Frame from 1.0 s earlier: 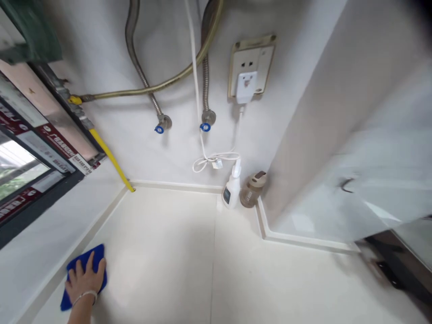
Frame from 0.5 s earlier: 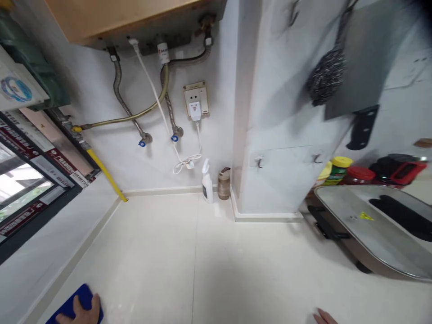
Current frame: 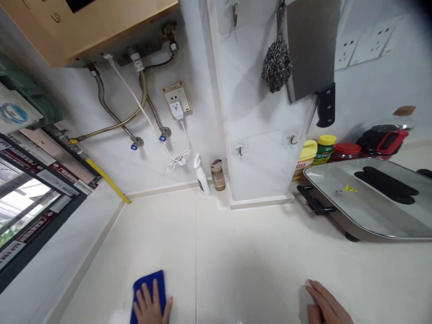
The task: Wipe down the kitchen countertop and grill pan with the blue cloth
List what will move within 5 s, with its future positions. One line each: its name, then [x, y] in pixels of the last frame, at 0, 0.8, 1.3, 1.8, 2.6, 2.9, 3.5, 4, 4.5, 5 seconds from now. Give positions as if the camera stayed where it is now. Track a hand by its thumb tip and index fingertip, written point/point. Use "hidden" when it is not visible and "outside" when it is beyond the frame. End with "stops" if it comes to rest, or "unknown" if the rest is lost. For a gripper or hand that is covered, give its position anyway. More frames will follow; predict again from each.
blue cloth: [149, 297] [260, 250] [283, 221] [282, 216] [233, 245] [259, 276] [342, 304] [271, 236] [217, 252] [225, 297]
left hand: [166, 298]/[154, 282] [278, 274]/[281, 248] [296, 239]/[305, 223] [292, 230]/[303, 215] [245, 255]/[248, 239] [269, 302]/[283, 285] outside [284, 249]/[291, 235] [229, 258]/[230, 241] [240, 312]/[242, 286]
right hand: [313, 307]/[309, 288] [315, 303]/[308, 285] [319, 302]/[307, 282] [322, 299]/[308, 279] [319, 302]/[308, 283] [337, 307]/[323, 289] outside outside/[326, 313] [367, 314]/[347, 306] [368, 310]/[355, 308]

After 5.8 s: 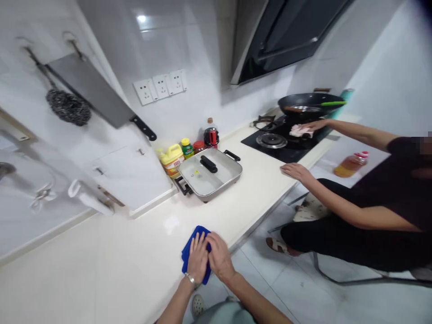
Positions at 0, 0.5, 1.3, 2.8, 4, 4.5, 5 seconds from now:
blue cloth: [198, 253] [205, 248] [204, 256] [238, 294] [214, 285] [207, 298] [204, 317]
left hand: [204, 252]/[207, 237] [179, 259]/[180, 247] outside outside outside outside outside
right hand: [210, 255]/[203, 238] [198, 269]/[196, 251] [194, 280]/[192, 253] [240, 287]/[240, 283] [217, 272]/[212, 265] [202, 275]/[197, 276] outside/[202, 321]

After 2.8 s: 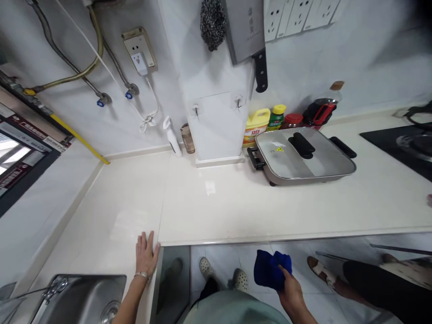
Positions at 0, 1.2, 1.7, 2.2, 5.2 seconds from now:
blue cloth: [272, 269] [246, 248] [238, 252] [225, 261] [213, 251]
left hand: [157, 244]/[152, 233] [136, 317]/[129, 304] outside outside outside
right hand: [278, 266]/[277, 263] [254, 241]/[250, 233] [241, 234]/[234, 232] [219, 264]/[222, 261] [218, 256]/[218, 257]

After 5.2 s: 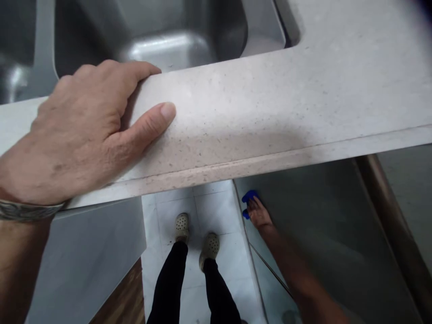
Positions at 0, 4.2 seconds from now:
blue cloth: [250, 203] outside
left hand: [177, 109]/[171, 81] [315, 41]/[266, 10]
right hand: [247, 213]/[243, 210] outside

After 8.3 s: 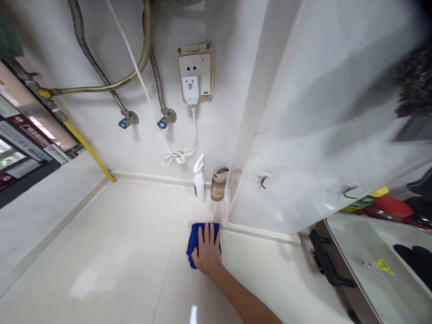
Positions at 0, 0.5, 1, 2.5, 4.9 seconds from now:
blue cloth: [204, 244] [208, 218] [216, 265] outside outside
right hand: [192, 249]/[199, 227] [201, 220]/[207, 205] [212, 269]/[211, 247] outside outside/[291, 320]

